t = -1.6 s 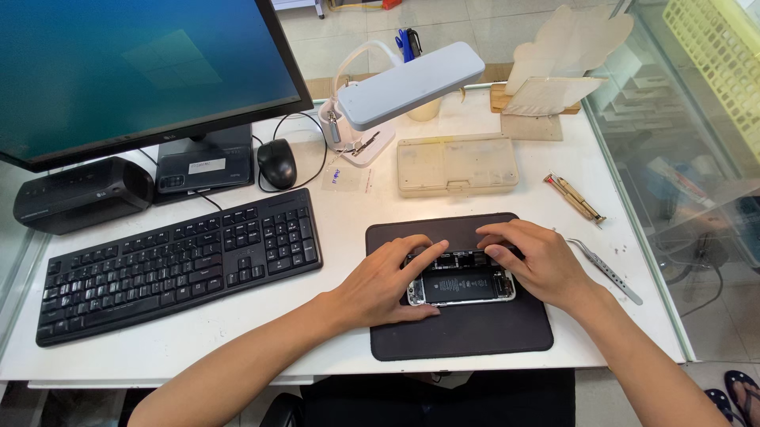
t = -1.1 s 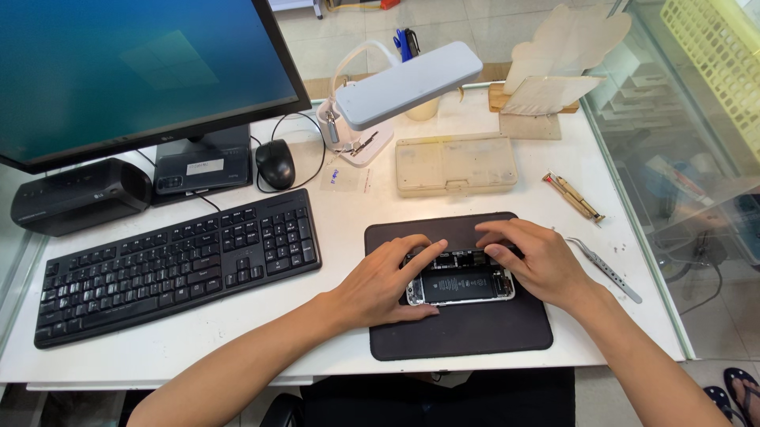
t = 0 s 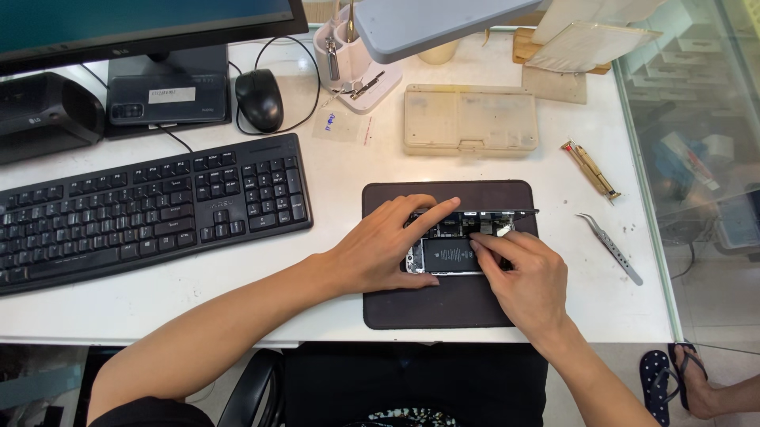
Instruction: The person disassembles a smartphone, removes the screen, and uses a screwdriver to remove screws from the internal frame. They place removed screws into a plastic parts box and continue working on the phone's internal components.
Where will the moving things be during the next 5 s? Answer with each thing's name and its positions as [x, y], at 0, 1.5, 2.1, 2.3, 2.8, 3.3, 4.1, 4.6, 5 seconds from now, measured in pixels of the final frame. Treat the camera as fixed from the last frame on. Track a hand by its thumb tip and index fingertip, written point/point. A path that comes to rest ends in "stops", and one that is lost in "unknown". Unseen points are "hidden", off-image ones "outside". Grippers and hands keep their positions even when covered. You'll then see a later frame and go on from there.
right hand: [479, 247]/[474, 235] [500, 255]/[475, 237] [498, 261]/[493, 251] [470, 245]/[474, 238] [465, 236]/[470, 231] [460, 241]/[467, 244] [462, 239]/[470, 245] [465, 251]/[464, 237] [463, 233]/[466, 229]

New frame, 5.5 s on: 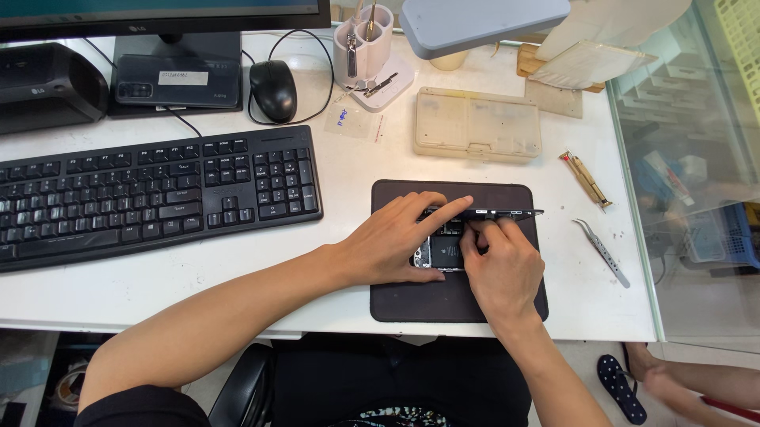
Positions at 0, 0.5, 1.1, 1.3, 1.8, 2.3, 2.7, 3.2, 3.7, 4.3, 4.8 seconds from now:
left hand: [436, 284]/[470, 202] [436, 284]/[470, 201] [437, 283]/[469, 200] [436, 283]/[470, 199] [437, 284]/[469, 197] [436, 284]/[468, 195] [435, 282]/[469, 194] [437, 283]/[469, 192] [437, 282]/[469, 192] [437, 283]/[469, 193] [449, 251]/[466, 196]
right hand: [468, 230]/[473, 229] [470, 230]/[474, 229] [468, 230]/[476, 232] [467, 229]/[476, 234] [467, 229]/[478, 234] [468, 228]/[476, 228] [461, 234]/[466, 232] [461, 237]/[466, 233] [460, 237]/[466, 235] [460, 236]/[465, 233] [541, 219]/[557, 187]

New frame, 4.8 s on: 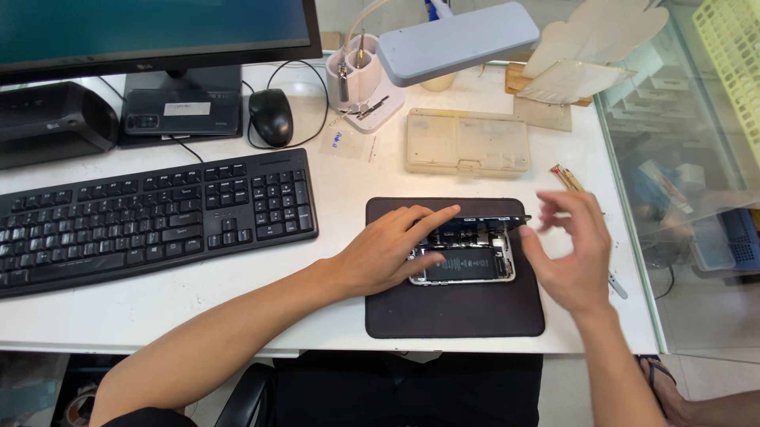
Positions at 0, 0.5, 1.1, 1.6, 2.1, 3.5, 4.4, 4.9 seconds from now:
phone screen assembly with blue backing: [470, 224] [472, 224] [455, 226] [442, 252] [475, 146] stops
left hand: [441, 262]/[455, 208] [429, 235]/[448, 204] [416, 215]/[426, 194] [420, 292]/[438, 216] [457, 176]/[467, 113] [431, 296]/[443, 218] [431, 300]/[449, 232] [433, 299]/[448, 230]
right hand: [528, 228]/[541, 197] [505, 232]/[499, 214] [504, 239]/[502, 202] [484, 260]/[479, 225] [529, 260]/[532, 237] [481, 259]/[478, 242] [487, 247]/[481, 237] [490, 246]/[484, 238]

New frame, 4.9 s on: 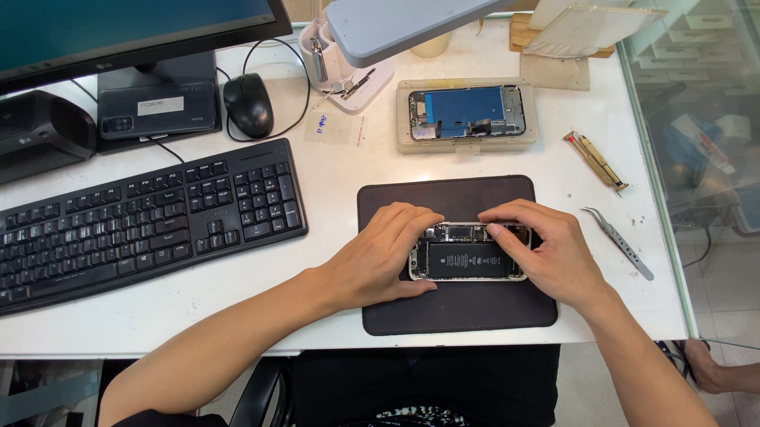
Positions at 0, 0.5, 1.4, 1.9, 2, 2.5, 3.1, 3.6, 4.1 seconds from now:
right hand: [491, 230]/[485, 221] [498, 233]/[487, 223] [499, 236]/[490, 227] [491, 245]/[496, 235] [489, 242]/[493, 233] [483, 241]/[487, 232] [481, 244]/[485, 236] [481, 240]/[486, 230] [476, 239]/[483, 231]

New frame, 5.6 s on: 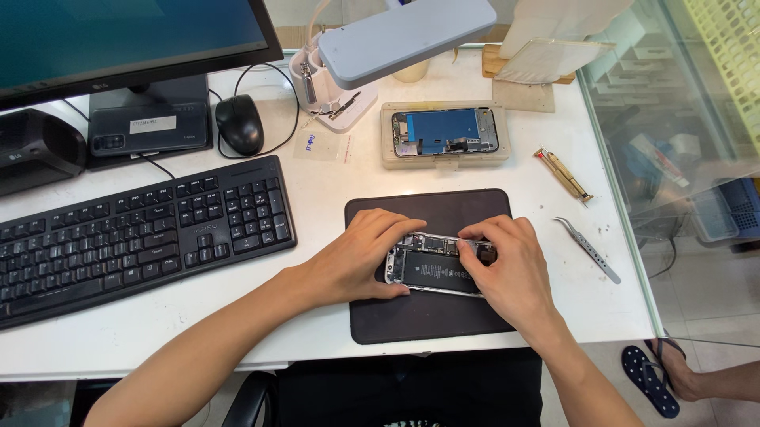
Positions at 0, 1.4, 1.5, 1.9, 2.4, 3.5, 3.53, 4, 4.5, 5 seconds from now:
phone screen assembly with blue backing: [444, 130] [260, 202] [247, 214] stops
opened phone body with exposed battery: [442, 264] [435, 286] [433, 285] [431, 285] [438, 274] [437, 271] stops
translucent yellowish plastic parts box: [444, 136] [444, 136] [444, 136] [444, 136] [444, 136] [437, 146] [438, 147] [441, 144] [436, 152] [425, 155]
left hand: [401, 297]/[420, 227] [414, 299]/[415, 283] [411, 293]/[410, 281] [409, 282]/[413, 274] [419, 314]/[442, 238] [387, 293]/[413, 217] [388, 293]/[414, 218] [411, 252]/[414, 192] [416, 219]/[410, 166] [410, 230]/[403, 175]
right hand: [460, 245]/[463, 240] [283, 231]/[259, 178] [269, 243]/[247, 192] [268, 249]/[238, 185] [480, 184]/[474, 125] [474, 179]/[469, 145] [475, 178]/[470, 145] [483, 143]/[483, 123] [498, 107]/[505, 78] [459, 150]/[450, 127]

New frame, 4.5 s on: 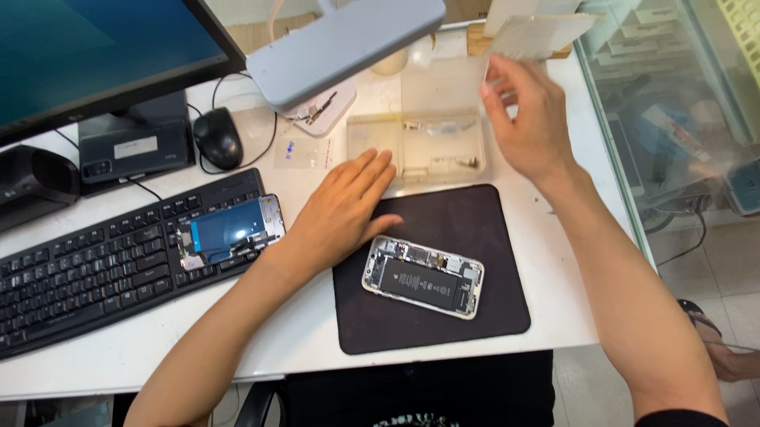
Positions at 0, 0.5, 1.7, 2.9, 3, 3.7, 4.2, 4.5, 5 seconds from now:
translucent yellowish plastic parts box: [416, 149] [402, 154] stops
tiny metal phone part: hidden hidden [411, 148] [408, 160] [406, 165] [387, 191] [394, 200] [395, 205] [400, 218]
left hand: [399, 224]/[389, 167] [393, 237]/[381, 178] [393, 241]/[380, 178] [404, 172]/[402, 159] [399, 174]/[398, 162] [376, 188]/[386, 190] [387, 206]/[395, 211] [387, 211]/[397, 213] [394, 227]/[400, 223]
right hand: [484, 92]/[489, 56] [439, 146]/[427, 121] [419, 155]/[417, 143] [413, 159]/[412, 163] [413, 160]/[412, 165] [420, 145]/[418, 139] [394, 214]/[395, 196] [398, 211]/[398, 199] [409, 219]/[405, 209]

